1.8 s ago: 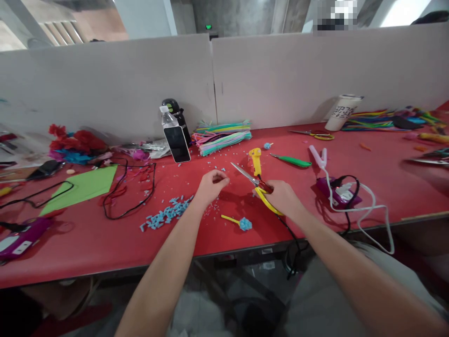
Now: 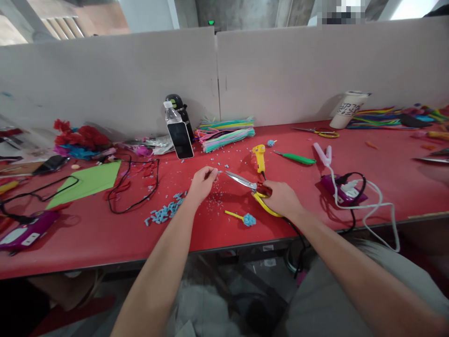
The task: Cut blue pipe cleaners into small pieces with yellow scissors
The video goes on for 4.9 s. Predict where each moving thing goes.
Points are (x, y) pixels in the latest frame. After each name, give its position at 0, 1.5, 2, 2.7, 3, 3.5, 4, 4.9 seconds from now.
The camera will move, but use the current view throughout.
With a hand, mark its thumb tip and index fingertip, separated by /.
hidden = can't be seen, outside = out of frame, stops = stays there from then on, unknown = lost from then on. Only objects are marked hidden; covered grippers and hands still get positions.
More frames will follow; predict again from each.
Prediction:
short light blue pipe cleaner piece: (219, 171) (226, 167) (228, 163) (219, 168) (221, 171) stops
left hand: (218, 170)/(217, 177) (225, 167)/(225, 175) (227, 164)/(227, 172) (218, 167)/(218, 177) (219, 169)/(218, 179) stops

